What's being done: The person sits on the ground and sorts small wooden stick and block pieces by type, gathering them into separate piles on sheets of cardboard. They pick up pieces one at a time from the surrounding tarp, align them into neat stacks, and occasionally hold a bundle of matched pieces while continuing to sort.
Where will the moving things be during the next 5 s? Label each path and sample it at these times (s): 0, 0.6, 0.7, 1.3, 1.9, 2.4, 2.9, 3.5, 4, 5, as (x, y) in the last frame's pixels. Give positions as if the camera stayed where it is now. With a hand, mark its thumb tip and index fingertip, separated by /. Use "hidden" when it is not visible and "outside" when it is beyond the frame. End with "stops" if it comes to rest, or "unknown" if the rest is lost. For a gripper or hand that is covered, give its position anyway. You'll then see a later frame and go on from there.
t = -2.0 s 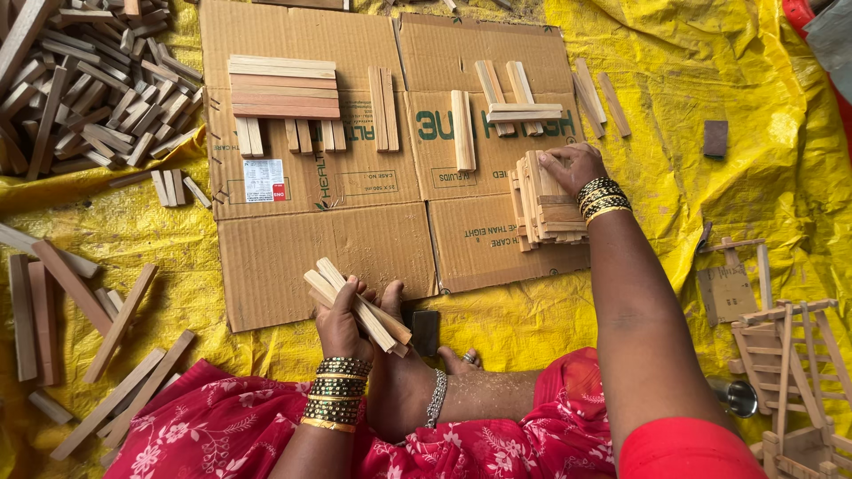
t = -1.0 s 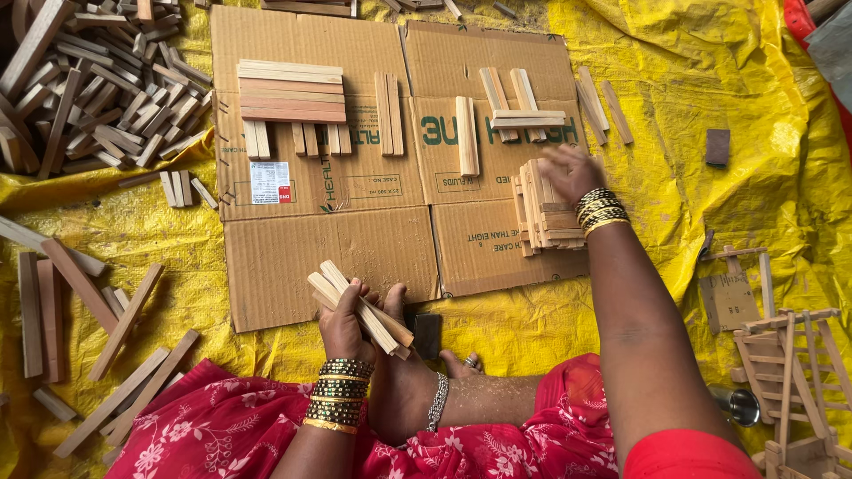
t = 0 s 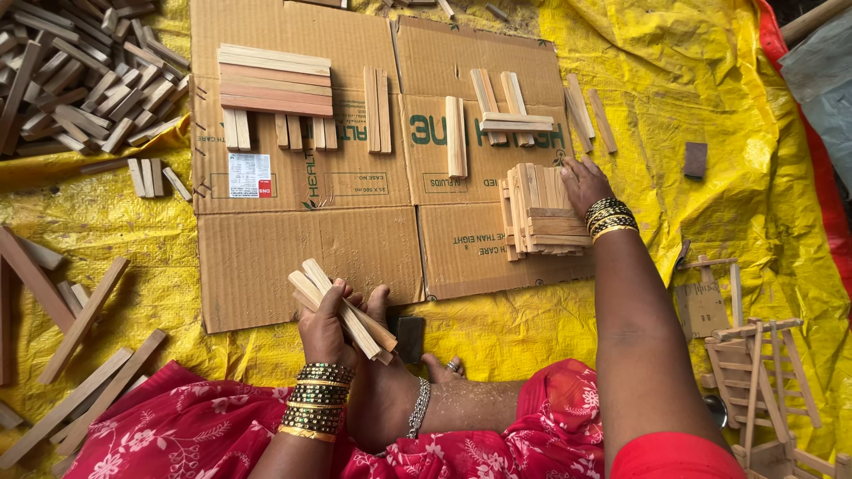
bundle of wooden sticks: (342, 311) (343, 311) (342, 311) (341, 308) (340, 312) (341, 311) (341, 311) (346, 306) (370, 286) (393, 270)
left hand: (338, 284)/(332, 282) (338, 284)/(331, 283) (338, 284)/(331, 283) (336, 282)/(331, 280) (336, 285)/(330, 284) (337, 283)/(329, 282) (337, 283)/(330, 281) (343, 276)/(334, 275) (370, 265)/(364, 257) (392, 245)/(387, 234)
right hand: (561, 169)/(565, 155) (564, 171)/(569, 157) (567, 170)/(573, 157) (561, 166)/(567, 153) (556, 173)/(566, 163) (550, 169)/(550, 156) (545, 162)/(544, 150) (527, 169)/(527, 150) (438, 269)/(439, 238) (430, 267)/(428, 249)

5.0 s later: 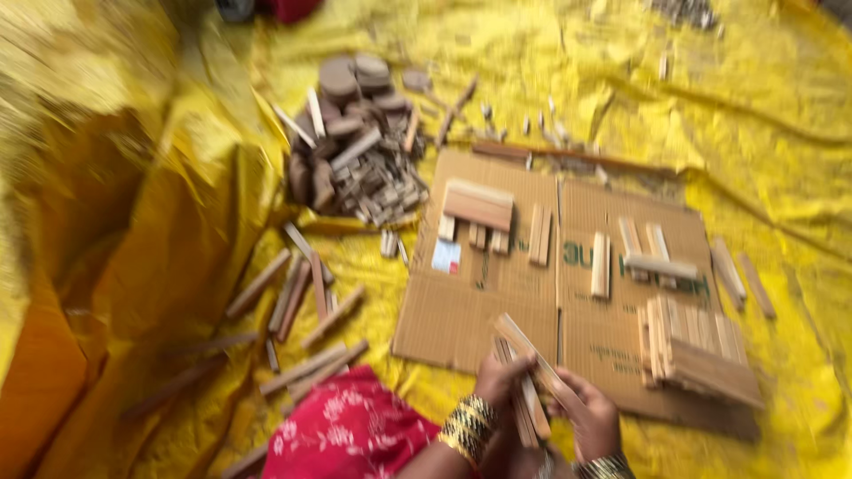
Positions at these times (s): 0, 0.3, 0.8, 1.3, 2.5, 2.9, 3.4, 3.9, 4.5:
bundle of wooden sticks: (524, 378) (527, 370) (532, 376) (533, 386) (536, 377) (539, 375) (540, 377) (535, 387) (513, 394)
pale wooden stick: hidden hidden hidden hidden hidden hidden hidden (562, 380) (743, 326)
left hand: (530, 352)/(525, 344) (527, 347)/(521, 337) (536, 361)/(533, 351) (537, 369)/(532, 358) (548, 357)/(541, 348) (550, 355)/(543, 346) (548, 355)/(545, 353) (551, 365)/(548, 364) (523, 367)/(518, 362)
right hand: (560, 386)/(559, 370) (566, 381)/(559, 372) (562, 404)/(558, 381) (565, 408)/(561, 392) (552, 390)/(560, 374) (549, 386)/(558, 368) (556, 377)/(560, 362) (561, 381)/(564, 366) (736, 342)/(745, 329)

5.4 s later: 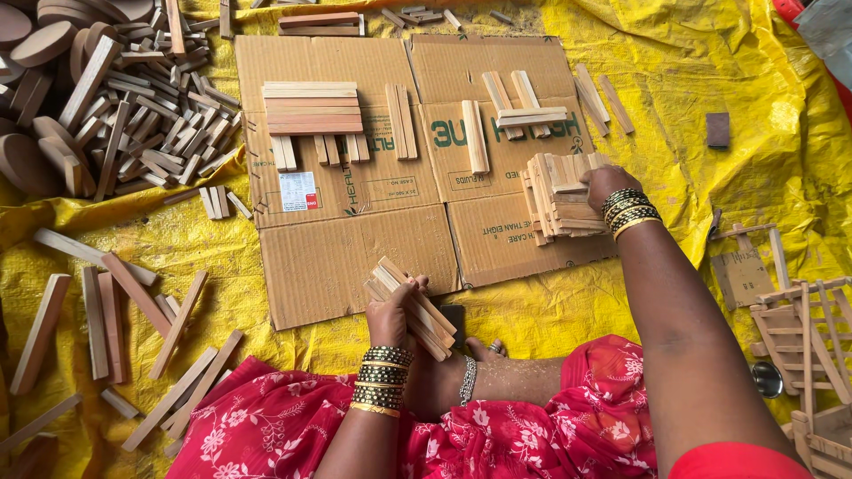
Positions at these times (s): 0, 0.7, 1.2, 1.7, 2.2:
right hand: (594, 186)/(577, 176) (637, 210)/(647, 192) (620, 208)/(632, 187) (617, 180)/(625, 161) (580, 179)/(576, 160)

